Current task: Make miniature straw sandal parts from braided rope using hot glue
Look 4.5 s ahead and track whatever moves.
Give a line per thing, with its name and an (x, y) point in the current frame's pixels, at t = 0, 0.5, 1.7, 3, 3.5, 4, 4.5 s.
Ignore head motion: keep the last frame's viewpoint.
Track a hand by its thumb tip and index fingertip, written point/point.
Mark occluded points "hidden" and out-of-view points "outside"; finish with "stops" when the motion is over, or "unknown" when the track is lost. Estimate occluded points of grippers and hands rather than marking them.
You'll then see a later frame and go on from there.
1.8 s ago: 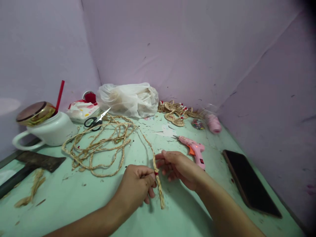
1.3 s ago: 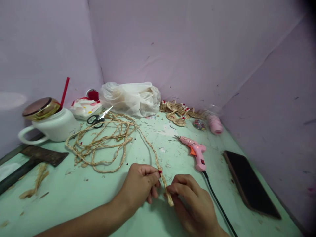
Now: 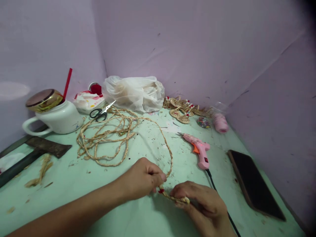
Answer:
braided straw rope: (168, 175) (168, 174) (172, 174) (178, 173) (174, 171) (173, 166) (170, 161)
pink hot glue gun: (199, 146) (199, 146) (199, 146) (199, 146) (199, 146) (199, 146) (226, 152)
left hand: (168, 176)/(159, 190) (166, 189)/(167, 184) (166, 178)/(171, 192) (164, 184)/(171, 188) (161, 177)/(165, 182) (160, 173)/(167, 173) (156, 168)/(164, 168)
right hand: (177, 201)/(175, 204) (184, 181)/(182, 181) (182, 180)/(180, 180) (180, 178)/(181, 179) (184, 180)/(184, 170) (201, 156)/(204, 161) (217, 166)/(214, 163)

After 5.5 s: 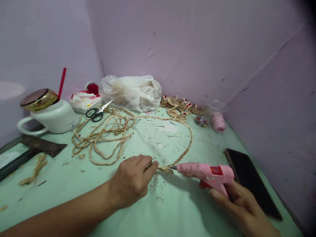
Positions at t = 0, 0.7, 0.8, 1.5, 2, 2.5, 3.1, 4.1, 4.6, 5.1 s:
braided straw rope: (167, 167) (166, 167) (166, 168) (166, 166) (165, 165) (165, 165) (165, 165) (163, 161) (163, 160) (161, 158)
left hand: (147, 168)/(157, 164) (147, 168)/(157, 165) (146, 168)/(157, 165) (148, 169)/(158, 166) (146, 169)/(157, 164) (148, 168)/(158, 164) (151, 168)/(158, 164) (145, 164)/(155, 160) (144, 163)/(154, 159) (145, 161)/(153, 157)
right hand: (209, 191)/(201, 180) (206, 187)/(204, 188) (206, 187)/(204, 189) (203, 188)/(202, 191) (204, 187)/(201, 186) (201, 187)/(201, 191) (201, 188)/(200, 190) (211, 187)/(207, 184) (214, 188)/(210, 187) (211, 187)/(210, 189)

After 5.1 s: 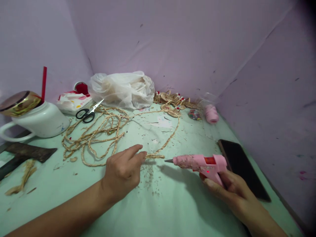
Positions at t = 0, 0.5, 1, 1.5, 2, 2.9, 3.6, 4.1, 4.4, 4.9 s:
braided straw rope: (155, 154) (157, 159) (157, 163) (156, 161) (154, 162) (151, 168) (151, 169) (153, 168) (153, 168) (149, 168)
pink hot glue gun: (205, 164) (193, 136) (188, 138) stops
left hand: (139, 159)/(146, 154) (141, 164)/(150, 159) (139, 166)/(149, 162) (139, 163)/(148, 160) (141, 161)/(147, 160) (146, 168)/(146, 171) (146, 172)/(147, 172) (148, 169)/(148, 171) (148, 169)/(148, 171) (139, 171)/(148, 164)
right hand: (204, 178)/(203, 180) (193, 141)/(192, 145) (177, 153)/(166, 146) (175, 160)/(166, 161) (166, 171)/(165, 164) (159, 170)/(154, 171) (157, 171)/(155, 172) stops

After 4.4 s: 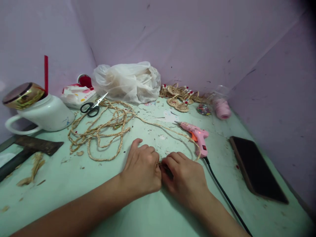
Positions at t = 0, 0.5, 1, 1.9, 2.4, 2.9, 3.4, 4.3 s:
braided straw rope: (160, 164) (156, 163) (156, 163) (167, 167) stops
left hand: (155, 165)/(156, 167) (147, 167)/(156, 160) (139, 139)/(147, 139) (156, 164)/(160, 168) (155, 163)/(162, 168) (155, 164)/(160, 170) (157, 164)/(160, 169) (160, 167)/(160, 170)
right hand: (163, 168)/(164, 170) (164, 167)/(164, 169) (164, 167)/(164, 169) (184, 167)/(176, 164) (183, 165)/(174, 167) (184, 166)/(175, 168) (179, 173)/(176, 174) (173, 170)/(172, 173)

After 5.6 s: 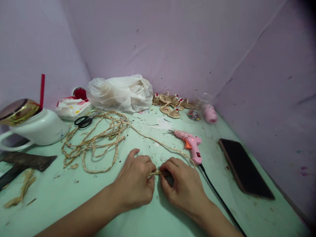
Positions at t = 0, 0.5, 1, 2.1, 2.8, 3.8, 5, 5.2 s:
braided straw rope: (157, 173) (157, 175) (151, 155) (148, 156) (145, 153) (146, 146) (138, 141) (139, 143)
left hand: (151, 176)/(155, 178) (150, 177)/(153, 178) (137, 165)/(139, 164) (145, 164)/(143, 163) (143, 160)/(141, 159) (142, 153)/(141, 153) (134, 148)/(135, 146) (134, 149)/(134, 147)
right hand: (164, 176)/(161, 175) (164, 176)/(163, 178) (187, 167)/(183, 160) (157, 172)/(153, 174) (147, 172)/(149, 173) (152, 175)/(151, 177) (139, 171)/(136, 171) (140, 170)/(137, 171)

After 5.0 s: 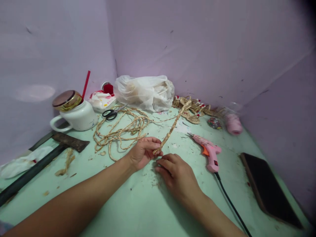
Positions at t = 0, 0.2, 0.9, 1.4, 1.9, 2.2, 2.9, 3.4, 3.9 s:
braided straw rope: (164, 142) (165, 143) (163, 140) (163, 136) (164, 137) (163, 137) (178, 156) (182, 167) (180, 168)
left hand: (161, 147)/(160, 145) (160, 148)/(159, 146) (159, 145)/(157, 143) (158, 143)/(156, 141) (159, 145)/(158, 142) (158, 143)/(157, 141) (172, 161)/(168, 163) (177, 172)/(173, 174) (173, 172)/(172, 179)
right hand: (159, 168)/(156, 167) (159, 167)/(155, 168) (138, 236)/(140, 213) outside (144, 213)/(141, 185) (133, 231)/(125, 205) (196, 159)/(190, 157) (180, 170)/(180, 163) (181, 172)/(182, 166)

